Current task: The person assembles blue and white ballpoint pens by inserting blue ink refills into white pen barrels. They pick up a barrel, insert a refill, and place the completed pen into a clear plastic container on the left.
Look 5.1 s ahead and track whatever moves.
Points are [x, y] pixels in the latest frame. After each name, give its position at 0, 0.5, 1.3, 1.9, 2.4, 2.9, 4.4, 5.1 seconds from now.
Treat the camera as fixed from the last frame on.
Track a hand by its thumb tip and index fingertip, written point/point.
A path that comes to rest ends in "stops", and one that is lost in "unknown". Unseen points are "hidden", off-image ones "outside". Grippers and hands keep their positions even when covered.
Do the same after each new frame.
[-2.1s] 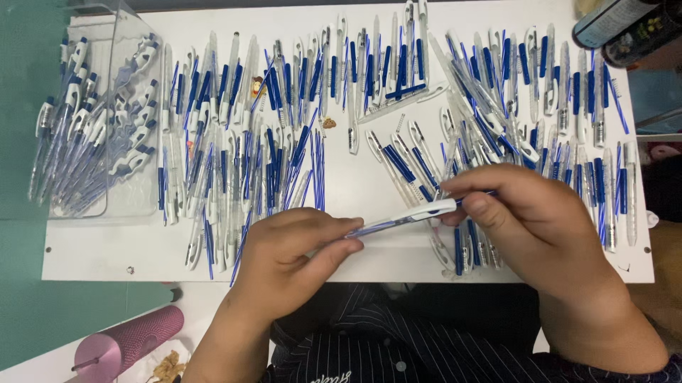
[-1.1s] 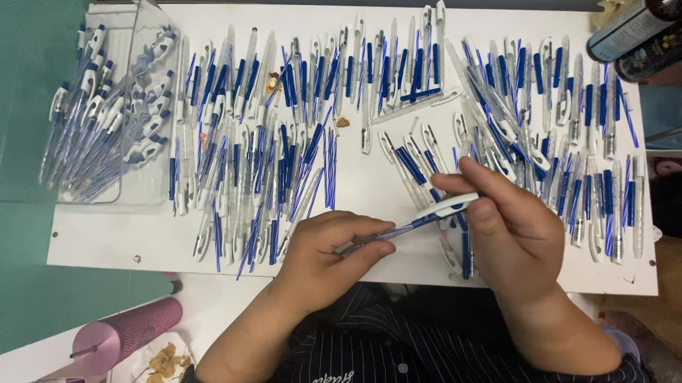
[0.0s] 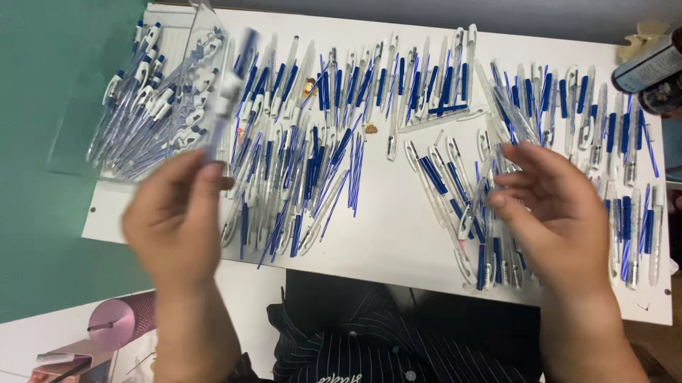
blue and white ballpoint pen: [225, 111] [400, 195] [126, 94] hidden hidden hidden hidden hidden
clear pen barrel with white clip: hidden hidden hidden hidden hidden hidden [337, 81] [380, 57]
left hand: [217, 169]/[201, 154] [371, 222]/[370, 202] [119, 124]/[108, 115] [141, 124]/[173, 88] [153, 108]/[134, 77] [368, 172]/[343, 182] [349, 101]/[363, 113] [387, 86]/[405, 71]
right hand: [495, 201]/[518, 145] [467, 180]/[466, 161] [602, 171]/[599, 160] [586, 203]/[635, 153] [634, 192]/outside [473, 227]/[468, 210] [430, 163]/[431, 153] [439, 145]/[434, 138]

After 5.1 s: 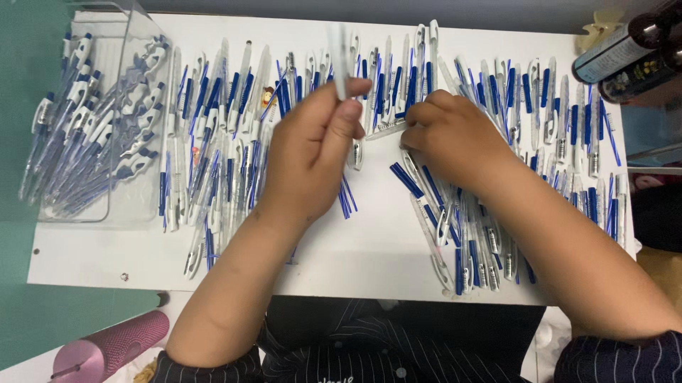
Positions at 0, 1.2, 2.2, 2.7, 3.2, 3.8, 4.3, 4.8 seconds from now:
clear pen barrel with white clip: [341, 74] [360, 232] [387, 266] [394, 296] [363, 239] [372, 213] [387, 224] [399, 236]
thin blue ink refill: hidden [246, 272] [246, 272] [244, 283] hidden hidden [459, 198] [474, 196]
left hand: [351, 107]/[369, 87] [358, 255]/[377, 225] [372, 276]/[391, 253] [376, 300]/[400, 286] [357, 255]/[377, 238] [390, 226]/[380, 235] [399, 240]/[410, 226] [406, 248]/[412, 237]
right hand: [413, 150]/[408, 143] [393, 209]/[375, 183] [334, 220]/[322, 217] [284, 260]/[284, 250] [390, 164]/[383, 157] [416, 233]/[410, 209] [480, 189]/[477, 178] [489, 194]/[495, 183]

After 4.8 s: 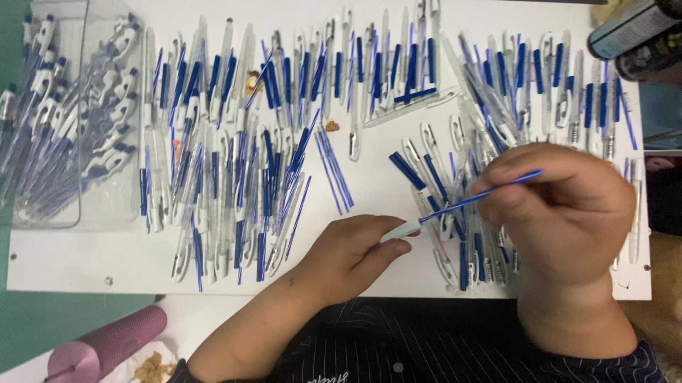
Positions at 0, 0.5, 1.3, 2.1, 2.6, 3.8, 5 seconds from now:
clear pen barrel with white clip: [396, 233] [398, 252] [388, 256] [365, 214] [371, 220] [371, 227] outside
dark blue pen plunger: hidden hidden hidden [410, 174] [399, 203] [380, 199] outside
left hand: [404, 246]/[410, 233] [396, 265]/[412, 241] [369, 261]/[390, 248] [349, 233]/[378, 224] [357, 236]/[383, 230] [366, 241]/[389, 240] outside
right hand: [496, 190]/[501, 176] [483, 200]/[471, 157] [339, 156]/[322, 151] [434, 166]/[426, 162] [429, 197]/[413, 186] [386, 207]/[372, 189] [668, 143]/[653, 129]

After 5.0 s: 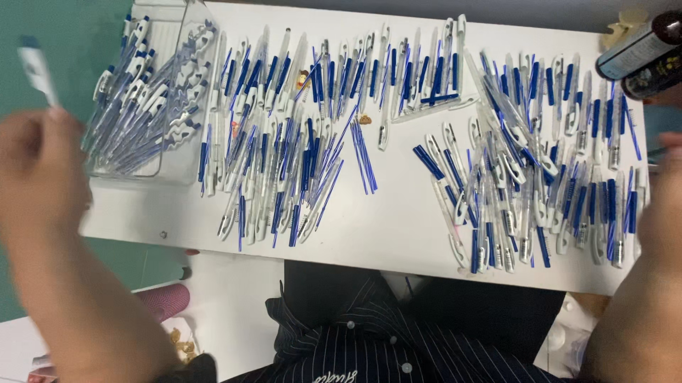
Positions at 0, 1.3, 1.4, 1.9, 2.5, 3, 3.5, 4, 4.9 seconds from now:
clear pen barrel with white clip: hidden [373, 227] [357, 213] [361, 208] [377, 213] [355, 191] [408, 213] [409, 212] [384, 206]
thin blue ink refill: [365, 156] [365, 156] [365, 156] [375, 159] [384, 146] [394, 133] [447, 200] [443, 199] hidden
thin blue ink refill: hidden [361, 153] [361, 153] [361, 153] [367, 141] [385, 153] stops
left hand: [59, 114]/[76, 132] [384, 220]/[389, 187] [375, 218]/[382, 199] [371, 209]/[377, 200] [379, 210]/[385, 202] [359, 200]/[370, 181] [401, 221]/[415, 199] [399, 220]/[413, 201] [390, 213]/[402, 199]
right hand: [671, 149]/[658, 138] [376, 234]/[362, 214] [400, 191]/[387, 190] [371, 135]/[372, 133] [382, 131]/[382, 131] [403, 137]/[401, 138] [497, 179]/[470, 188] [503, 176]/[472, 193] [446, 149]/[431, 122]

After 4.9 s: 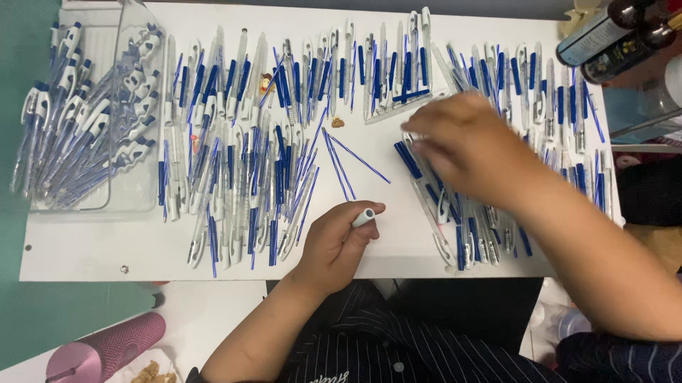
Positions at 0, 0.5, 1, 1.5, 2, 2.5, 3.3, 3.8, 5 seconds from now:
clear pen barrel with white clip: [362, 219] [367, 217] [379, 220] [379, 220] [370, 210] [370, 204] [367, 203] [199, 146] [356, 241]
dark blue pen plunger: [407, 160] [414, 165] [426, 174] [407, 190] [382, 189] [383, 179] [381, 171] hidden [383, 193]
left hand: [369, 226]/[379, 209] [370, 221]/[383, 205] [381, 232]/[394, 214] [381, 231]/[394, 211] [372, 222]/[389, 208] [373, 216]/[388, 215] [359, 206]/[390, 203] [206, 166]/[204, 151] [347, 246]/[384, 224]
right hand: [420, 154]/[402, 127] [387, 142]/[384, 136] [435, 149]/[427, 138] [415, 176]/[410, 172] [388, 176]/[378, 171] [393, 163]/[384, 168] [401, 206]/[384, 155] [547, 160]/[556, 132] [395, 187]/[383, 183]

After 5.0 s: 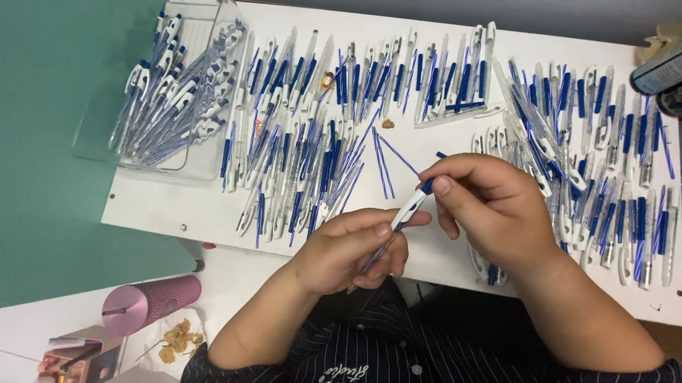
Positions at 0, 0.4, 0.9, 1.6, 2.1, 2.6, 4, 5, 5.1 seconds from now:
clear pen barrel with white clip: [395, 229] [400, 234] [404, 239] [401, 241] [404, 240] [399, 240] [179, 117] stops
dark blue pen plunger: [428, 186] [432, 195] [441, 198] [441, 200] [441, 201] [432, 198] hidden hidden hidden
clear pen barrel with white clip: [458, 117] [458, 117] [458, 117] [458, 117] [458, 117] [458, 117] [458, 117] [438, 125] [440, 131]
left hand: [387, 231]/[424, 218] [391, 233]/[431, 230] [392, 234]/[432, 234] [390, 234]/[431, 229] [395, 235]/[432, 238] [391, 234]/[429, 229] [371, 178]/[369, 150] [433, 212]/[441, 210] [415, 201]/[428, 202]
right hand: [441, 183]/[429, 178] [443, 191]/[426, 189] [445, 194]/[435, 192] [436, 205]/[416, 194] [447, 203]/[437, 185] [439, 211]/[430, 189] [558, 197]/[558, 172] [464, 121]/[452, 117] [469, 124]/[453, 122]

